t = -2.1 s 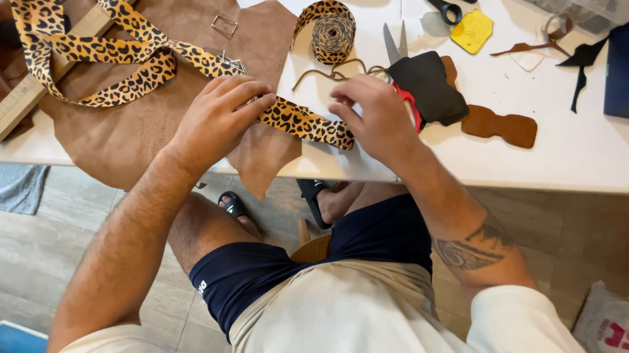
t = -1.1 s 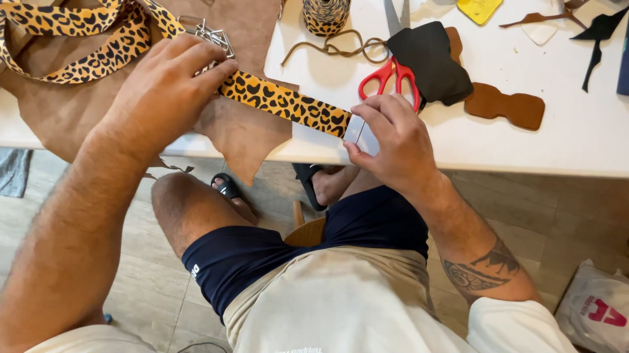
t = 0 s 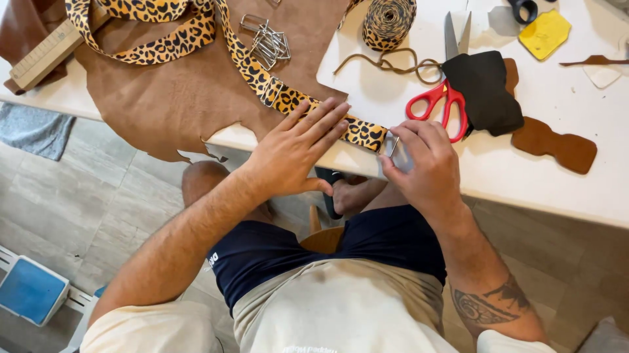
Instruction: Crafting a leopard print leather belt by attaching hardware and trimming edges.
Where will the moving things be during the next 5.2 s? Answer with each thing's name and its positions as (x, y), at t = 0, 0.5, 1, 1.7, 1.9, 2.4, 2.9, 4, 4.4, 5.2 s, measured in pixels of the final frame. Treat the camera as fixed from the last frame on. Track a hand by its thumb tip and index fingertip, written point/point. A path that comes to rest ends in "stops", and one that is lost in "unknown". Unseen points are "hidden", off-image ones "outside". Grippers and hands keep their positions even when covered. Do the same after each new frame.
leopard print strap: (244, 61) (253, 51) (253, 53) (259, 55) (264, 55) (270, 61) stops
black bow-shaped leather piece: (479, 92) (474, 81) (477, 104) (443, 151) (441, 152) (422, 160) (420, 170) (402, 179) stops
left hand: (337, 201)/(348, 119) (368, 162)/(366, 126) (368, 154)/(401, 113) (380, 153)/(406, 116) (393, 160)/(415, 118) (431, 176)/(432, 140) (415, 177)/(414, 153) (396, 185)/(389, 160) (401, 191)/(391, 166) (396, 188)/(388, 162)
right hand: (381, 153)/(391, 128) (478, 101)/(498, 85) (482, 123)/(487, 111) (443, 168)/(451, 159) (441, 170)/(449, 161) (438, 165)/(455, 144) (412, 185)/(433, 154) (407, 188)/(415, 178) (407, 187)/(415, 181) (400, 189)/(414, 171)

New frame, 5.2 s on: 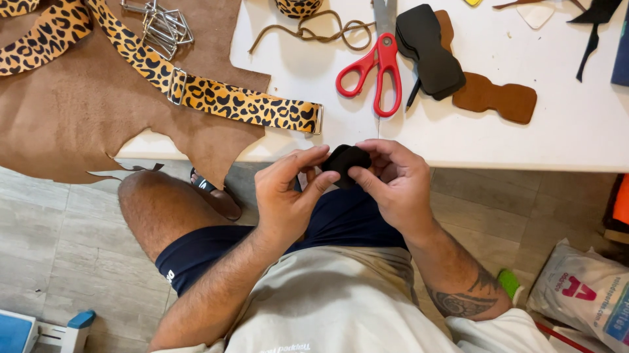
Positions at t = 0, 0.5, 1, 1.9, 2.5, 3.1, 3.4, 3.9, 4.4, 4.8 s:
leopard print strap: (138, 55) (138, 55) (138, 55) (142, 59) (143, 64) (145, 64) (146, 65) (148, 67) (141, 62) (141, 62)
black bow-shaped leather piece: (346, 162) (348, 164) (344, 164) (377, 130) (373, 132) (375, 131) (376, 130) (374, 130) (358, 173) (353, 161)
left hand: (339, 171)/(325, 145) (333, 171)/(322, 141) (337, 175)/(325, 149) (317, 117)/(302, 122) (316, 130)/(311, 120) (324, 132)/(314, 121) (332, 131)/(315, 118) (336, 136)/(332, 105) (347, 162)/(351, 153) (337, 172)/(330, 163)
right hand: (347, 169)/(359, 147) (354, 168)/(364, 149) (353, 170)/(360, 160) (386, 128)/(398, 122) (383, 131)/(394, 127) (383, 129)/(396, 125) (390, 131)/(400, 128) (387, 132)/(397, 126) (354, 165)/(360, 153) (367, 171)/(367, 160)

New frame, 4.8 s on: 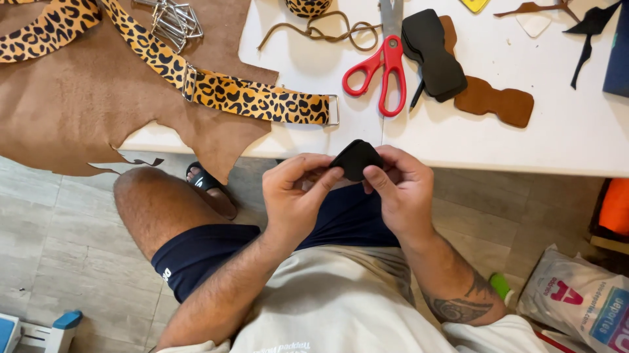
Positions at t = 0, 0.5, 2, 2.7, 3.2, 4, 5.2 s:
leopard print strap: (152, 52) (152, 52) (147, 53) (143, 50) outside stops
black bow-shaped leather piece: (356, 159) (354, 170) (351, 152) (367, 125) (321, 181) hidden (249, 4)
left hand: (340, 169)/(333, 159) (342, 172)/(334, 164) (335, 133)/(332, 107) (335, 121)/(335, 99) (336, 216)/(343, 140) (203, 125)/(196, 110) (38, 104)/(47, 84)
right hand: (368, 169)/(368, 158) (357, 167)/(363, 166) (352, 152)/(359, 149) (380, 132)/(381, 120) (331, 177)/(337, 165) (368, 94)/(373, 33) (216, 53)/(204, 17)

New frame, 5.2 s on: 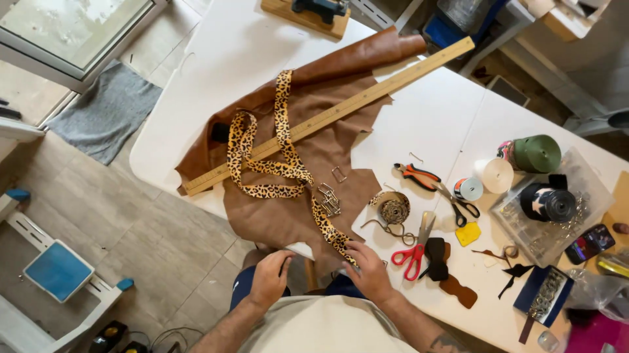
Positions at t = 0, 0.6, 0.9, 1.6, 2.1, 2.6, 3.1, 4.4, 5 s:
leopard print strap: (300, 175) (300, 175) (300, 175) (300, 175) (300, 175) (286, 151) (290, 136) (304, 148) (292, 149)
black bow-shaped leather piece: (362, 265) (247, 225) (274, 215) (311, 203) (344, 158) (349, 146) stops
left hand: (291, 260)/(294, 252) (251, 230)/(267, 210) (276, 213)/(288, 212) (313, 210)/(318, 205) (280, 166)/(280, 157) (272, 102)/(257, 85) (282, 148)/(284, 143) (291, 165)/(291, 155) (270, 170)/(275, 158)
right hand: (344, 263)/(345, 250) (248, 235)/(254, 231) (269, 224)/(275, 223) (323, 197)/(325, 197) (351, 156)/(355, 155) (313, 224)/(321, 221) (301, 171)/(308, 165) (314, 169)/(308, 168) (289, 160)/(304, 153)

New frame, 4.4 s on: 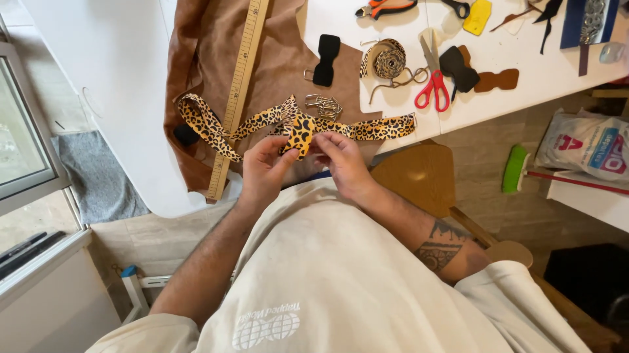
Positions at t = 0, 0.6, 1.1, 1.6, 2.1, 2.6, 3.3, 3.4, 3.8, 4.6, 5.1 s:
leopard print strap: (293, 123) (279, 131) (261, 137) (247, 150) (251, 149) (257, 147) (292, 117) (296, 114) (292, 124) (266, 133) (256, 137)
red-handled scissors: (434, 76) (434, 76) (434, 76) (434, 76) (434, 76) (434, 76) (434, 76) (434, 76) (416, 103) (314, 124) (295, 119)
left hand: (300, 152)/(291, 143) (286, 168)/(279, 154) (272, 168)/(272, 169) (262, 177)/(263, 183) (260, 179)/(263, 179) (263, 176)/(268, 177) (279, 150)/(284, 153) (279, 147)/(285, 152) (280, 159)/(284, 164) (278, 149)/(284, 152) (275, 161)/(279, 161)
right hand: (320, 136)/(313, 138) (292, 146)/(296, 125) (273, 154)/(276, 142) (258, 167)/(263, 136) (266, 162)/(276, 136) (268, 162)/(278, 134) (382, 123)/(389, 114) (409, 119)/(422, 104) (405, 123)/(423, 113) (298, 152)/(308, 131) (275, 151)/(289, 128)

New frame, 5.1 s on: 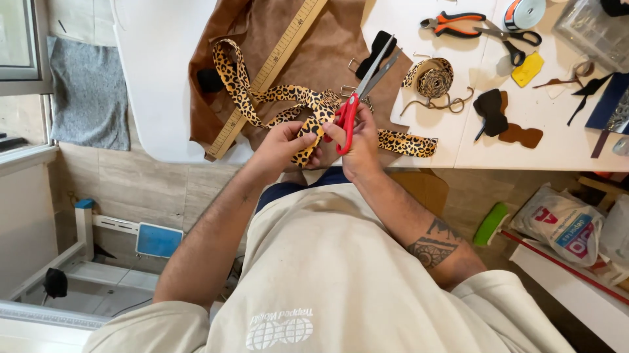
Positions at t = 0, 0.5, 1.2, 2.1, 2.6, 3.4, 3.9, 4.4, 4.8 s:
red-handled scissors: (354, 100) (350, 100) (350, 101) (340, 166) (330, 158) (330, 162) (326, 161) (321, 159) (318, 160)
left hand: (316, 135)/(318, 137) (310, 138)/(314, 137) (310, 133)/(315, 136) (303, 135)/(307, 142) (301, 141)/(301, 150) (299, 143)/(298, 154) (296, 143)/(295, 154) (296, 147)/(298, 157) (295, 151)/(296, 161)
right hand: (322, 125)/(343, 106) (320, 126)/(342, 105) (322, 126)/(344, 106) (340, 187)/(342, 181) (332, 179)/(338, 176) (331, 174)/(338, 174) (330, 178)/(333, 175) (323, 178)/(334, 175) (321, 179)/(328, 173)

